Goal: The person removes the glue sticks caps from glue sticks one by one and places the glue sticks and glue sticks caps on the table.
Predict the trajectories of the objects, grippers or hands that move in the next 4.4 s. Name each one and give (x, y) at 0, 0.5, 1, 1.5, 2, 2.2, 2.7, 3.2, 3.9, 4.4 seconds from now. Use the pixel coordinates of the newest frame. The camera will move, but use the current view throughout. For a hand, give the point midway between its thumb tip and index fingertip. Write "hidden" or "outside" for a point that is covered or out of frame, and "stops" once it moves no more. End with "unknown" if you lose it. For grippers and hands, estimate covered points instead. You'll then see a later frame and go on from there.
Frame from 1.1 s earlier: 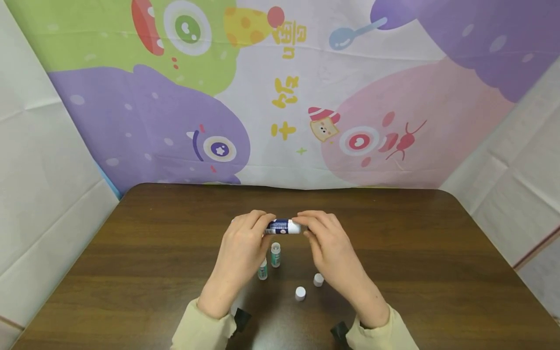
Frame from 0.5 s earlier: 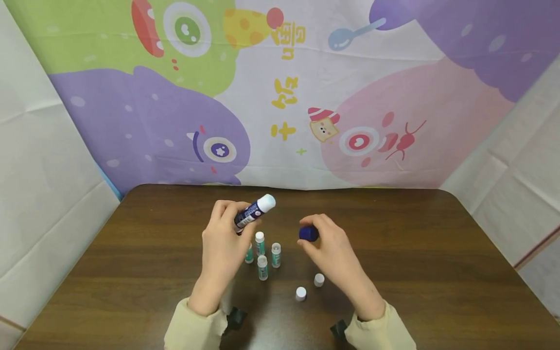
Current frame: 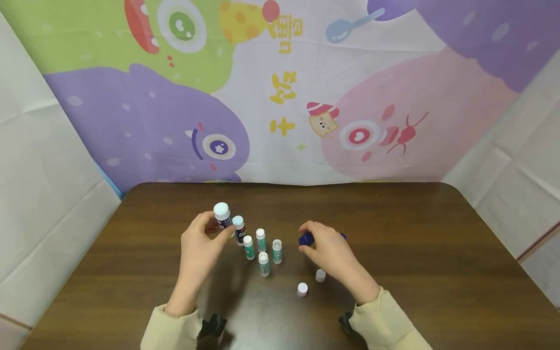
large dark blue glue stick: (225, 220) (227, 243) (231, 248) (232, 248) (233, 249) (233, 249) (237, 249) (242, 249) stops
dark blue glue stick cap: (306, 239) (299, 253) (300, 259) stops
left hand: (231, 221) (231, 243) (233, 248) (234, 253) (224, 250) (217, 231) (239, 225) (236, 237) (242, 246) (242, 248)
right hand: (296, 237) (291, 250) (293, 254) (293, 259) (297, 247) (295, 236) (295, 230) unknown

